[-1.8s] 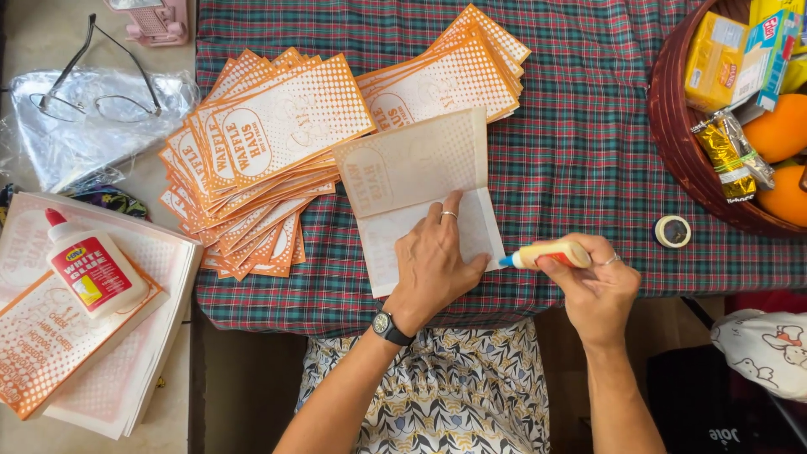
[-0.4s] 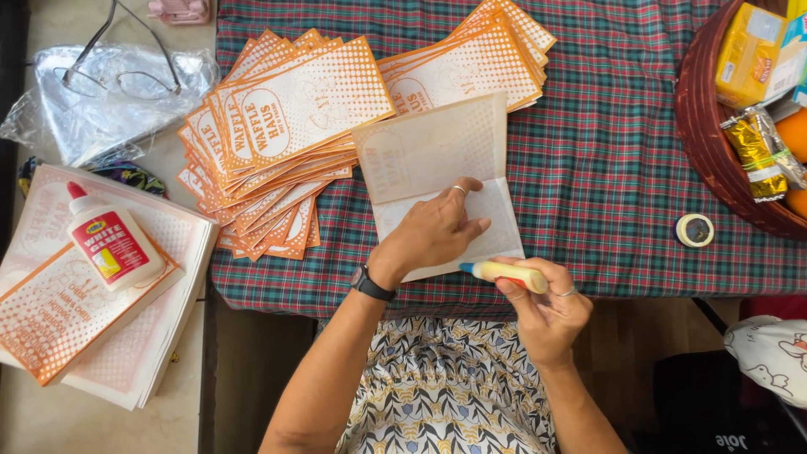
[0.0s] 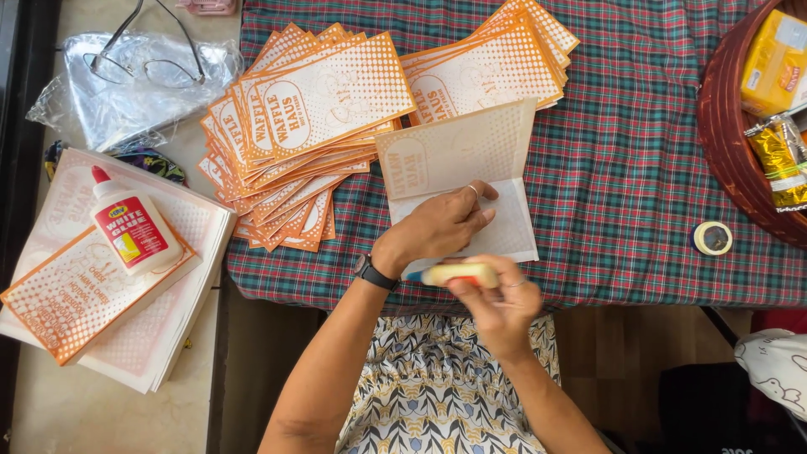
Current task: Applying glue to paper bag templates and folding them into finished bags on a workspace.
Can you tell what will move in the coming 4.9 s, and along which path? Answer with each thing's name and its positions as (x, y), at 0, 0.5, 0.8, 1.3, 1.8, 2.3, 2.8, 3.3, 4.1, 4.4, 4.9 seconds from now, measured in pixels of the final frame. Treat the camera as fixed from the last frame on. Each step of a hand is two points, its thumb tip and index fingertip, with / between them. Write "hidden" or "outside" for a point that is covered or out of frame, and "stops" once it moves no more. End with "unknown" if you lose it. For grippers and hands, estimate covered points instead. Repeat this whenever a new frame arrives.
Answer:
small glue bottle with blue tip: (456, 275) (610, 222) (616, 225) stops
orange and white Waffle Haus paper bag: (456, 189) (460, 201) (461, 200) (454, 236) stops
left hand: (489, 212)/(492, 198) (470, 251)/(484, 232) (465, 254)/(480, 236) (473, 302)/(475, 301) (423, 289)/(423, 283) (395, 273)/(417, 258) (388, 262)/(409, 258) (393, 256)/(409, 248) (398, 256)/(407, 242) (394, 250)/(405, 237) (373, 248)/(390, 223)
right hand: (451, 282)/(467, 262) (609, 214)/(627, 189) (556, 207)/(584, 144) (550, 228)/(522, 216) (518, 287)/(518, 276) (506, 298)/(509, 285) (504, 290)/(504, 288) (505, 290)/(500, 287) (501, 291)/(498, 288) (494, 281)/(501, 282) (494, 291)/(527, 215)

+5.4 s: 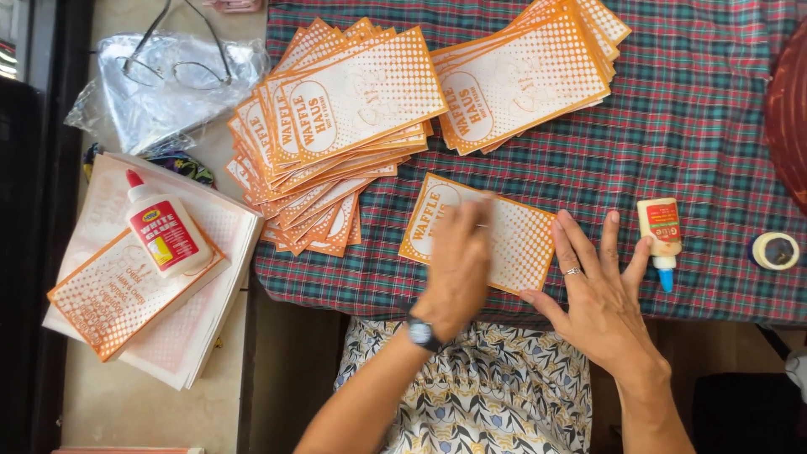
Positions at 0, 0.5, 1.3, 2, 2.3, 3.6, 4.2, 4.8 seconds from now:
orange and white Waffle Haus paper bag: (479, 236) (482, 239) (358, 112) stops
orange and white Waffle Haus paper bag: (525, 81) (525, 81) (486, 238) (490, 240) (490, 240) (490, 202) stops
left hand: (472, 235)/(489, 201) (490, 252)/(462, 191) (387, 160)/(360, 91) (488, 279)/(485, 281) (495, 281)/(475, 276) (527, 246)/(547, 208) (554, 267)/(555, 198) (554, 269)/(553, 193)
right hand: (525, 299)/(560, 222) (527, 276)/(548, 225) (499, 292)/(490, 260) (600, 277)/(582, 252) (608, 267)/(582, 274) (573, 273)/(572, 259) (587, 269)/(575, 258) (571, 275)/(582, 261)

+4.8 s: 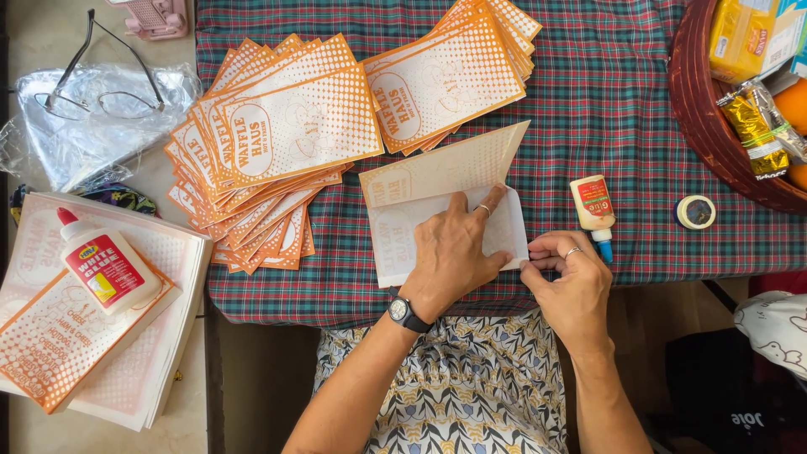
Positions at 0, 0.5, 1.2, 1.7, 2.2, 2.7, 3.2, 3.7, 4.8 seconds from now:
left hand: (506, 256)/(496, 185) (506, 255)/(501, 183) (501, 251)/(500, 180) (509, 215)/(491, 171) (502, 215)/(491, 169) (502, 214)/(493, 169) (496, 218)/(498, 172) (514, 256)/(497, 177) (513, 255)/(496, 178)
right hand: (524, 261)/(532, 246) (530, 262)/(536, 247) (521, 265)/(523, 254) (518, 276)/(514, 259) (520, 273)/(516, 257) (517, 262)/(517, 255) (536, 256)/(537, 242) (524, 252)/(532, 235) (523, 262)/(532, 239)

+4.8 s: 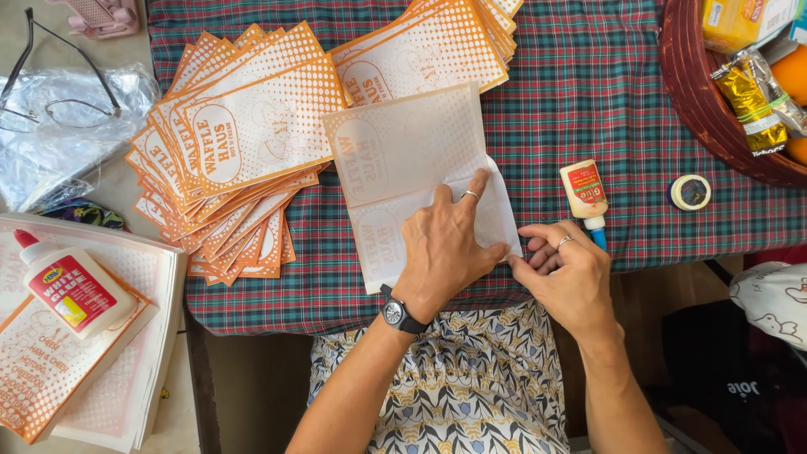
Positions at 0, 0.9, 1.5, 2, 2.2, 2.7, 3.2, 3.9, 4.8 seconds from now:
left hand: (502, 248)/(481, 168) (488, 232)/(486, 170) (490, 209)/(475, 165) (486, 204)/(472, 151) (486, 204)/(465, 151) (483, 198)/(486, 170) (493, 188)/(487, 168) (498, 216)/(489, 163) (505, 248)/(479, 174)
right hand: (514, 255)/(522, 231) (524, 258)/(523, 242) (518, 254)/(507, 244) (510, 251)/(508, 242) (510, 252)/(510, 244) (507, 256)/(503, 254) (506, 260)/(499, 260) (511, 262)/(507, 247) (523, 250)/(523, 250)

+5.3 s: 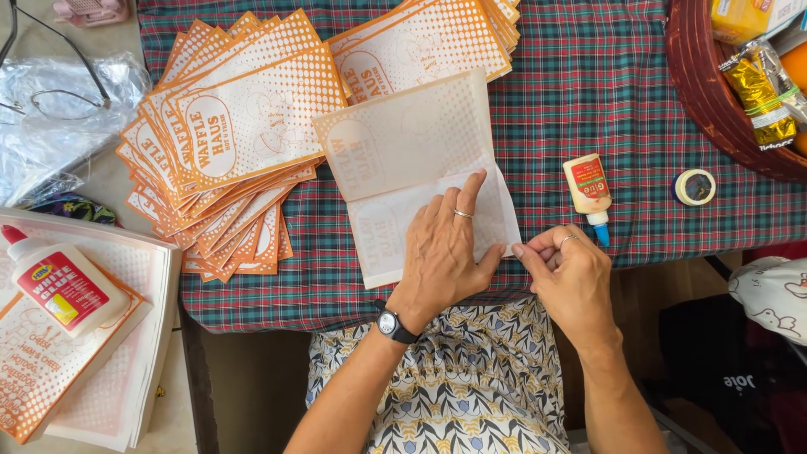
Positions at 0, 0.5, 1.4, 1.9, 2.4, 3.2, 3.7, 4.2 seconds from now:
left hand: (499, 250)/(480, 168) (498, 249)/(481, 169) (496, 249)/(479, 172) (499, 251)/(479, 171) (503, 247)/(477, 167) (498, 250)/(476, 166) (486, 253)/(476, 169) (508, 232)/(477, 168)
right hand: (520, 246)/(531, 253) (519, 251)/(527, 254) (522, 249)/(536, 243) (535, 243)/(536, 245) (524, 255)/(526, 250) (516, 264)/(518, 257) (520, 261)/(510, 252) (499, 285)/(509, 256)

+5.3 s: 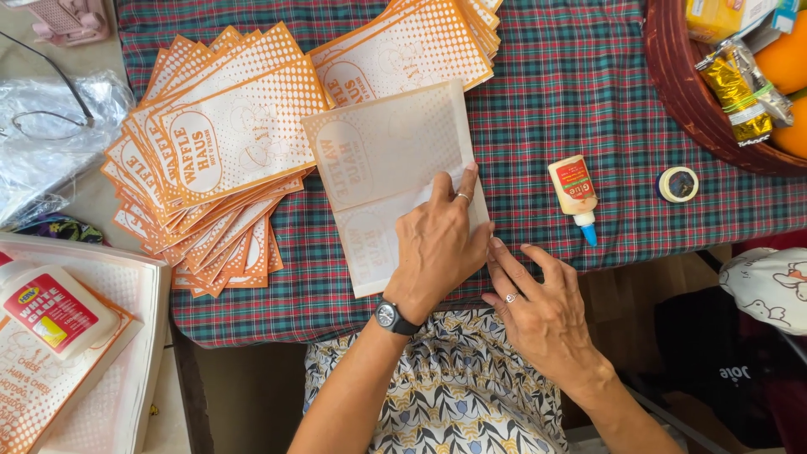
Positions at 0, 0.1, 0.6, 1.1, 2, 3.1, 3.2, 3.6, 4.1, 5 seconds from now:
small glue bottle with blue tip: (574, 192) (574, 192) (571, 187) (533, 185) (548, 237) (526, 266) (497, 268) (406, 292) (570, 199) (568, 204)
orange and white Waffle Haus paper bag: (398, 188) (398, 188) (400, 191) (400, 190) (405, 190) (415, 205) (413, 204) (415, 201) (413, 222) (418, 225)
left hand: (490, 223)/(471, 165) (488, 228)/(471, 162) (486, 240)/(476, 187) (482, 251)/(460, 181) (482, 267)/(459, 182) (467, 225)/(457, 196) (465, 218)/(460, 200) (460, 206)/(460, 201) (456, 240)/(454, 217) (475, 240)/(460, 215)
right hand: (489, 293)/(489, 253) (491, 290)/(488, 251) (557, 201)/(596, 169) (524, 189)/(539, 173) (538, 239)/(552, 228) (514, 268)/(534, 257) (490, 272)/(509, 258) (401, 298)/(410, 282) (571, 185)/(582, 173) (561, 204)/(577, 185)

